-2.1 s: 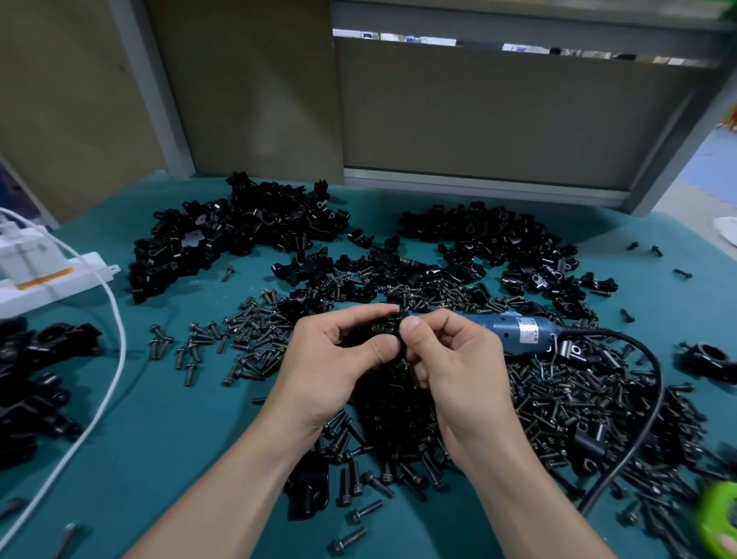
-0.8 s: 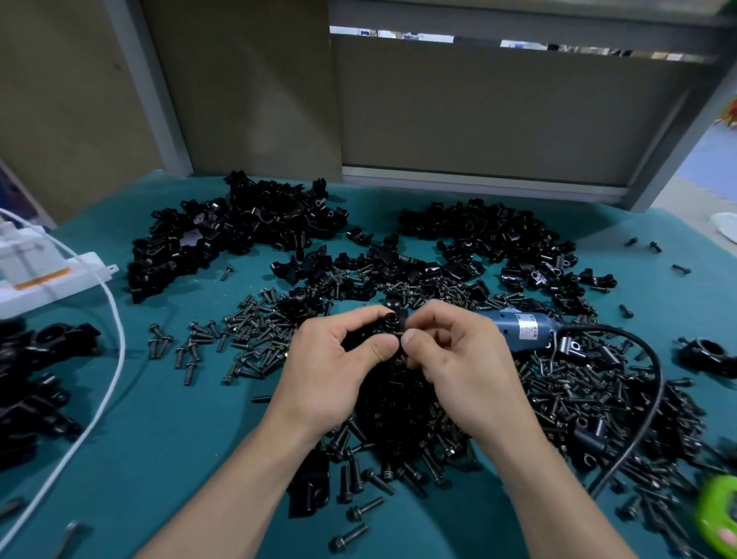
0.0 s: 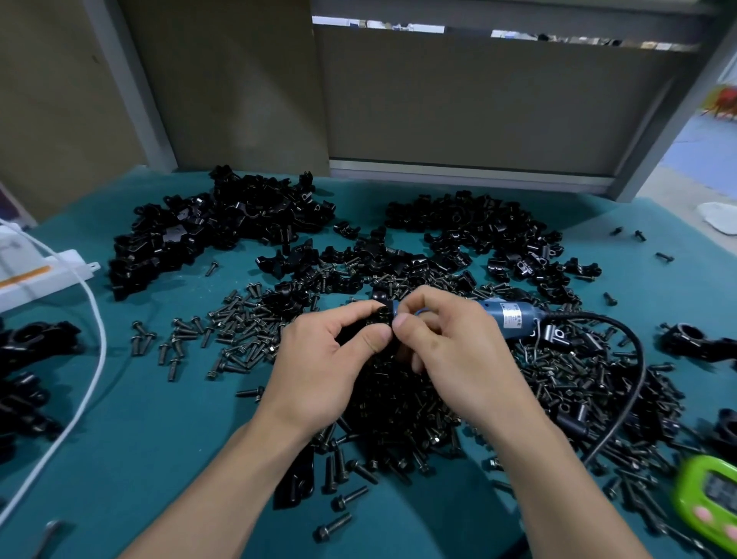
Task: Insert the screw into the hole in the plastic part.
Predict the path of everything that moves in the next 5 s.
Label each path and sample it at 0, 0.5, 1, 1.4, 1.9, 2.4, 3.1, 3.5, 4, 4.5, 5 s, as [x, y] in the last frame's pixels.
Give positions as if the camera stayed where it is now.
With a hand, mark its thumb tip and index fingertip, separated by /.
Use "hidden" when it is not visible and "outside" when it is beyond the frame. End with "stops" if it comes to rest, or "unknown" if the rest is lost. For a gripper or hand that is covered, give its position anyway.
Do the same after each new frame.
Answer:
black plastic clamp part: [362, 325] [359, 330] [367, 334] [364, 336] [369, 344] [362, 339] [366, 328] [366, 327] [370, 339] [368, 340] [371, 350]
dark metal screw: hidden hidden hidden hidden hidden hidden [397, 309] [401, 334] [392, 328] [395, 338] [397, 346]
left hand: [386, 327]/[385, 299] [381, 328]/[384, 303] [393, 333]/[397, 305] [383, 331]/[392, 307] [382, 318]/[396, 320] [383, 328]/[390, 318] [392, 359]/[386, 320] [396, 356]/[396, 320] [403, 367]/[403, 331] [395, 369]/[398, 339] [397, 374]/[400, 345]
right hand: [397, 310]/[400, 334] [393, 302]/[396, 351] [401, 309]/[406, 360] [430, 286]/[431, 342] [531, 382]/[506, 383] [513, 375]/[502, 375] [404, 322]/[404, 307] [414, 327]/[409, 333] [403, 316]/[420, 369] [401, 339]/[407, 361] [403, 350]/[399, 367]

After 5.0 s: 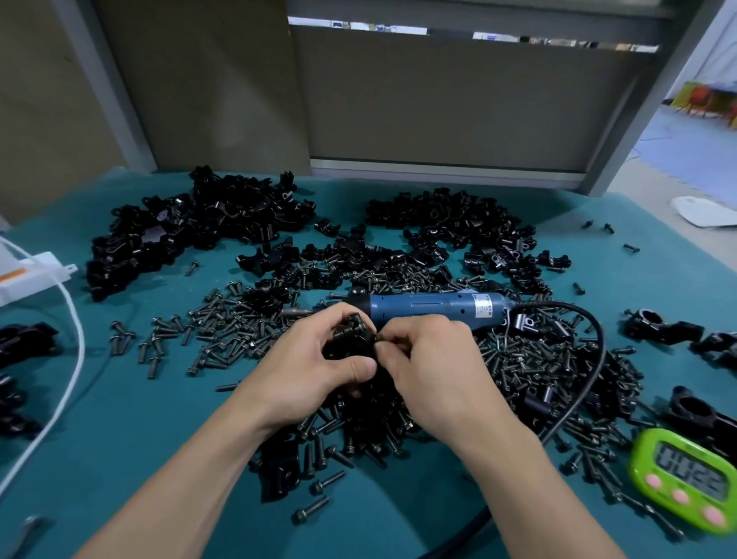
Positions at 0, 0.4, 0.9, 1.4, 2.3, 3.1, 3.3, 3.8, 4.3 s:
black plastic clamp part: [348, 341] [333, 320] [337, 330] [346, 340] [352, 342] [346, 323] [347, 321] [354, 326] [356, 332]
left hand: [373, 363]/[376, 335] [360, 348]/[367, 313] [360, 352]/[367, 327] [373, 359]/[370, 326] [379, 364]/[378, 326] [379, 345]/[376, 319] [379, 347]/[374, 322] [383, 351]/[379, 326] [385, 359]/[383, 332]
right hand: [379, 340]/[375, 356] [481, 342]/[450, 331] [500, 357]/[471, 360] [515, 378]/[496, 379] [491, 368]/[489, 371] [393, 346]/[392, 332] [398, 330]/[397, 322] [385, 330]/[390, 328] [381, 332]/[388, 346]

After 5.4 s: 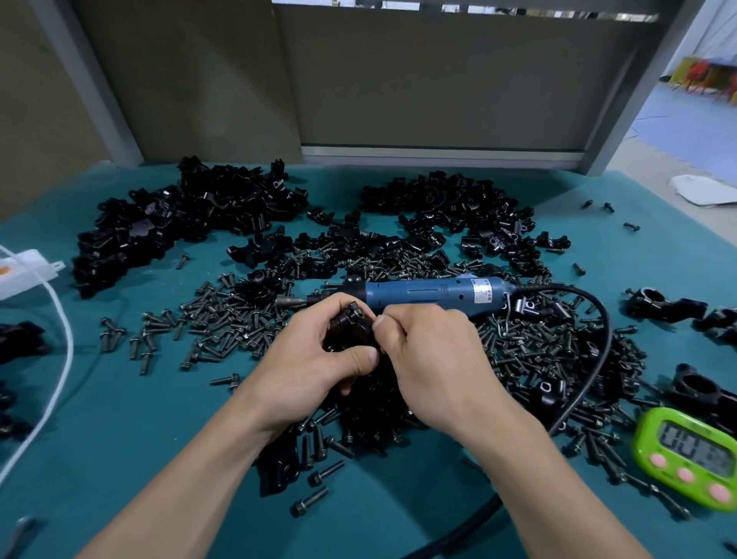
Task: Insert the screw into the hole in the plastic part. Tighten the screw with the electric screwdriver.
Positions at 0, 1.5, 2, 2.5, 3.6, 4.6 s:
black plastic clamp part: [349, 330] [301, 300] [303, 302] [272, 292] [295, 306] [298, 315]
blue electric screwdriver: [415, 295] [415, 295] [406, 295] [406, 285] [464, 215] [447, 228]
left hand: [379, 353]/[379, 330] [334, 307]/[319, 285] [324, 311]/[313, 289] [304, 291]/[287, 277] [326, 337]/[317, 316] [325, 344]/[313, 329]
right hand: [381, 314]/[398, 357] [410, 295]/[404, 328] [414, 267]/[410, 306] [391, 275]/[396, 282] [425, 200]/[452, 193] [411, 208]/[438, 205]

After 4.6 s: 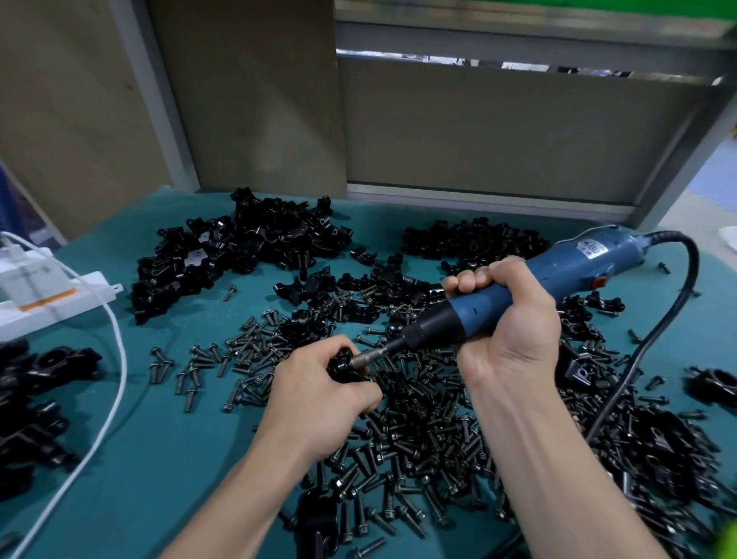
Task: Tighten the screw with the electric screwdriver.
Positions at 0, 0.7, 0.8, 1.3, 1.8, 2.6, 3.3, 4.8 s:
black plastic clamp part: [344, 367] [340, 365] [338, 365] [342, 366] [332, 360] [352, 377] [353, 387] [361, 392]
blue electric screwdriver: [509, 296] [501, 302] [501, 300] [508, 280] [532, 283] [530, 268] [530, 265] [525, 274]
left hand: [369, 399]/[359, 384] [363, 396]/[357, 378] [364, 395]/[358, 376] [371, 401]/[361, 385] [325, 320]/[332, 346] [355, 351]/[350, 380] [358, 353]/[342, 389] [365, 359]/[373, 386]
right hand: [470, 269]/[499, 270] [466, 274]/[492, 276] [466, 272]/[491, 277] [468, 259]/[487, 242] [501, 253]/[521, 252] [477, 253]/[502, 244] [477, 263]/[494, 243] [625, 228]/[501, 217]

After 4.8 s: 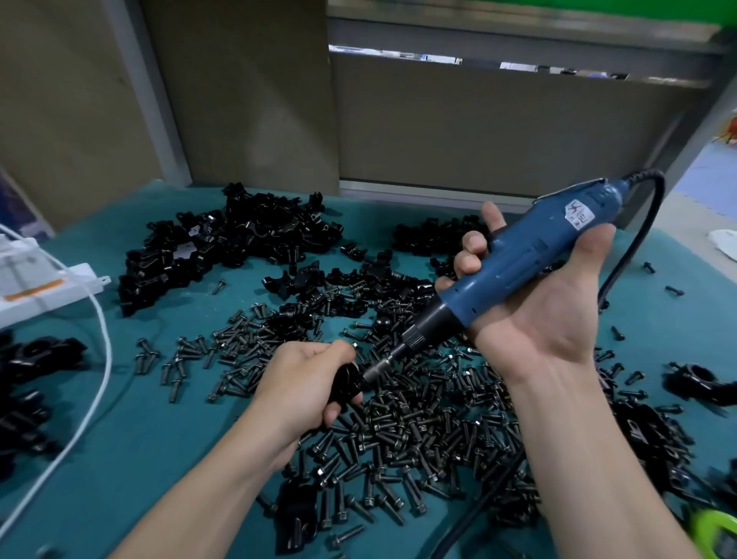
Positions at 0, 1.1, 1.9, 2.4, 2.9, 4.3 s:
black plastic clamp part: [346, 384] [347, 391] [341, 367] [347, 369] [349, 385] [327, 362]
blue electric screwdriver: [507, 269] [508, 303] [504, 321] [512, 336] [525, 335] [544, 342]
left hand: [351, 352]/[357, 378] [356, 365]/[347, 383] [366, 363]/[371, 381] [379, 350]/[374, 373] [345, 342]/[320, 386] [353, 354]/[346, 347]
right hand: [602, 223]/[484, 213] [605, 266]/[523, 244] [588, 276]/[517, 279] [490, 294]/[502, 302] [497, 300]/[522, 306] [526, 305]/[547, 312]

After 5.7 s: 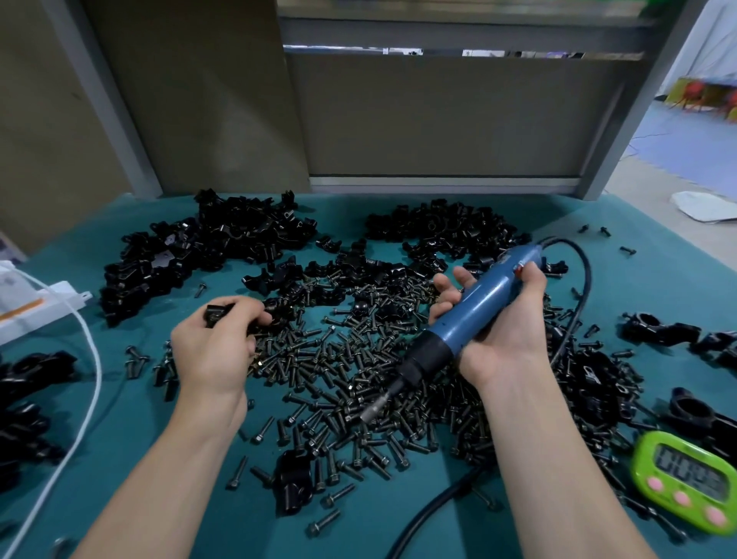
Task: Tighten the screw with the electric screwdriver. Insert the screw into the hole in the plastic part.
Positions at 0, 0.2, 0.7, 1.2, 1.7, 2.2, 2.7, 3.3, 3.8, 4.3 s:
black plastic clamp part: [223, 315] [234, 316] [256, 318] [255, 311] [237, 310] [252, 310] [320, 332] [332, 331] stops
blue electric screwdriver: [468, 317] [453, 322] [450, 312] [405, 322] [443, 310] stops
dark metal screw: hidden hidden hidden hidden hidden [305, 361] [363, 315] [356, 323] [352, 325] [356, 335]
left hand: [257, 306]/[261, 309] [266, 306]/[272, 311] [290, 301]/[290, 313] [283, 305]/[268, 299] [260, 296]/[255, 297] [276, 302]/[271, 302] [352, 347]/[334, 320] [363, 354]/[354, 333] [356, 357]/[351, 340] [353, 349]/[355, 350]
right hand: [521, 257]/[455, 271] [491, 260]/[444, 286] [462, 267]/[465, 273] [442, 300]/[471, 285] [320, 389]/[307, 391] [323, 349]/[311, 352] [369, 324]/[375, 314] [362, 330]/[362, 331] [359, 324]/[365, 352] [367, 340]/[360, 343]

